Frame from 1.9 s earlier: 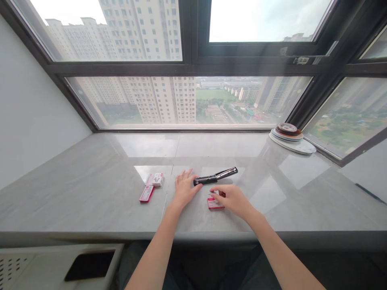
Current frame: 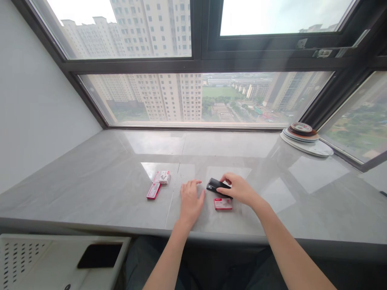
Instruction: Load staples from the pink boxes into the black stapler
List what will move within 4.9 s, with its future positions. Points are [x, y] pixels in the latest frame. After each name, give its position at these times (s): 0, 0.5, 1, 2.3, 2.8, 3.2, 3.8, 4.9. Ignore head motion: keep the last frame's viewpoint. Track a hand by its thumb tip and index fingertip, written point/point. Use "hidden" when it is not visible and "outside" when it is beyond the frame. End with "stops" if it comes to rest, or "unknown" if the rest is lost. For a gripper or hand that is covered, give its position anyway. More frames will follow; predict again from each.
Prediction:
black stapler: [218, 188] [234, 190] [222, 191] stops
pink staple box: [223, 204] [205, 198] [214, 200] [217, 208] [217, 208] [217, 208] hidden hidden
pink staple box: [154, 190] [154, 190] [154, 190] [215, 198] [216, 199] [216, 199] hidden hidden
pink staple box: [157, 176] [157, 176] [157, 176] [157, 176] [157, 176] [155, 181] [217, 196] [215, 197]
small white printed box: [164, 176] [164, 176] [164, 176] [164, 176] [164, 176] [164, 176] [164, 176] [213, 183]
left hand: [203, 193]/[207, 185] [205, 206]/[215, 186] [211, 209]/[218, 184] [215, 210]/[220, 192] [209, 195]/[209, 177] [156, 185]/[158, 175] [219, 207]/[221, 191] [211, 179]/[213, 182]
right hand: [220, 189]/[222, 186] [236, 184]/[232, 187] [221, 187]/[223, 184] [223, 190]/[225, 186] [223, 190]/[225, 186] [223, 189]/[224, 186] [223, 189]/[224, 185] [218, 210]/[218, 194]

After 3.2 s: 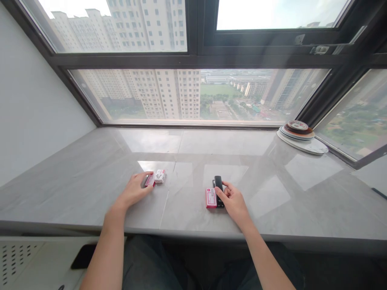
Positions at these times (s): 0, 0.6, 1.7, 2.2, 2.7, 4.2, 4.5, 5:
black stapler: [219, 191] [218, 190] [218, 190] [242, 187] [282, 184] stops
pink staple box: [149, 180] [212, 195] [210, 196] [236, 193] [277, 190] [274, 189] stops
small white printed box: [160, 176] [160, 176] [208, 181] [232, 178] [268, 174] [265, 176] stops
left hand: [151, 184]/[152, 173] [214, 205]/[215, 189] [206, 177]/[209, 180] [230, 179]/[225, 174] [272, 172]/[261, 171] [205, 200]/[205, 185] stops
right hand: [218, 187]/[220, 184] [218, 187]/[219, 183] [212, 209]/[213, 192] [239, 204]/[238, 197] unknown

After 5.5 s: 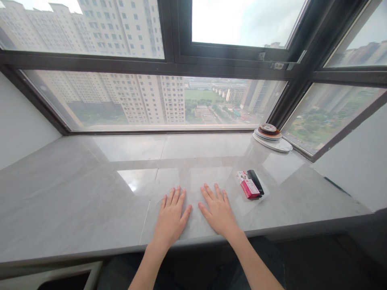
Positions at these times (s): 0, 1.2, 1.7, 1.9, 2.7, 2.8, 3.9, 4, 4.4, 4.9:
black stapler: [256, 182] [226, 188] [212, 190] [214, 192] [212, 193] [212, 193] [184, 197] [184, 196] [202, 195] [200, 196]
pink staple box: [251, 188] [219, 192] [187, 193] [172, 188] [148, 197] [139, 202] stops
small white printed box: [242, 176] [217, 179] [187, 180] [186, 174] stops
left hand: [189, 207]/[188, 191] [191, 202]/[188, 190] [190, 196]/[185, 183] [177, 190]/[170, 179] [154, 200]/[152, 189] [164, 197]/[164, 188] [188, 221]/[192, 206] [187, 221]/[190, 205] [187, 222]/[188, 208] [188, 220]/[188, 211]

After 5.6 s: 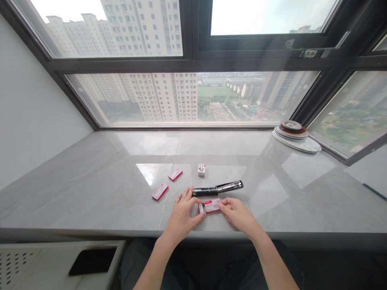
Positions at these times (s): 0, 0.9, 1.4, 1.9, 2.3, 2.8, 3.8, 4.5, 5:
black stapler: [217, 189] [217, 189] [217, 189] [217, 189] [217, 189] [215, 188] [206, 186] [215, 188] [207, 179]
pink staple box: [210, 206] [201, 207] [200, 207] [206, 206] [209, 205] [210, 205] [164, 197] hidden hidden
pink staple box: [175, 174] [175, 174] [175, 174] [175, 174] [175, 174] [175, 174] [175, 174] [186, 169] [195, 170]
left hand: [202, 214]/[203, 205] [200, 213]/[201, 203] [199, 213]/[202, 198] [199, 213]/[200, 202] [198, 202]/[198, 210] [203, 201]/[204, 197] [170, 196]/[168, 194] [194, 180]/[189, 167] [201, 181]/[201, 169]
right hand: [219, 203]/[222, 210] [201, 191]/[201, 191] [194, 189]/[193, 191] [212, 206]/[212, 210] [220, 204]/[224, 212] [227, 184]/[229, 181] [208, 187]/[210, 183] [211, 183]/[211, 185] [206, 177]/[203, 175]

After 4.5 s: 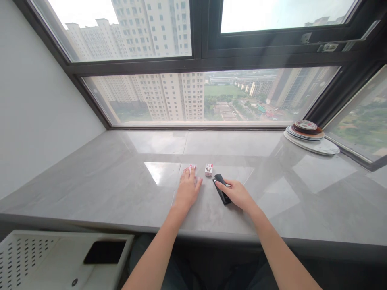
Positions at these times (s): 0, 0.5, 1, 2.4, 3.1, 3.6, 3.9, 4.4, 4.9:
black stapler: [222, 189] [214, 180] [175, 187] [169, 185] [169, 185] [169, 185] [169, 185] [169, 185] [182, 182]
pink staple box: [192, 168] [202, 170] [164, 177] [158, 177] stops
small white printed box: [209, 169] [208, 172] [170, 178] [164, 177] stops
left hand: [200, 180]/[195, 167] [208, 181]/[208, 169] [170, 189]/[171, 176] [212, 203]/[211, 186] unknown
right hand: [218, 184]/[218, 185] [213, 178]/[210, 175] [172, 189]/[173, 179] [220, 202]/[222, 186] [220, 202]/[222, 186] unknown

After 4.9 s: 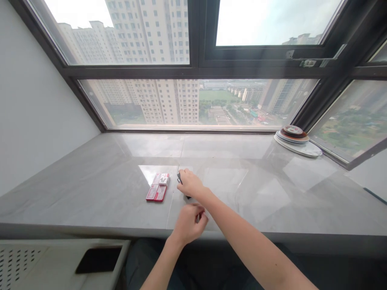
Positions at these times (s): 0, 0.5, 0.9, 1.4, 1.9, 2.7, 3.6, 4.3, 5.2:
black stapler: [182, 183] [210, 184] [225, 184] [224, 185] [224, 185] [224, 185] [224, 185] [228, 191] [212, 194]
pink staple box: [160, 193] [160, 193] [160, 193] [180, 200] [221, 202] [219, 202] [221, 206] stops
left hand: [203, 213]/[204, 220] [213, 203]/[214, 190] [209, 200]/[208, 188] [181, 206]/[183, 197] [216, 208]/[218, 194] [214, 208]/[216, 192] [210, 195]/[208, 189] [210, 201]/[209, 195] [209, 200]/[209, 194]
right hand: [182, 184]/[180, 175] [208, 183]/[206, 179] [250, 179]/[240, 174] [235, 204]/[232, 202] [230, 199]/[236, 209] [227, 200]/[226, 201] [218, 199]/[216, 199] [219, 197]/[219, 198] [218, 196]/[217, 192]

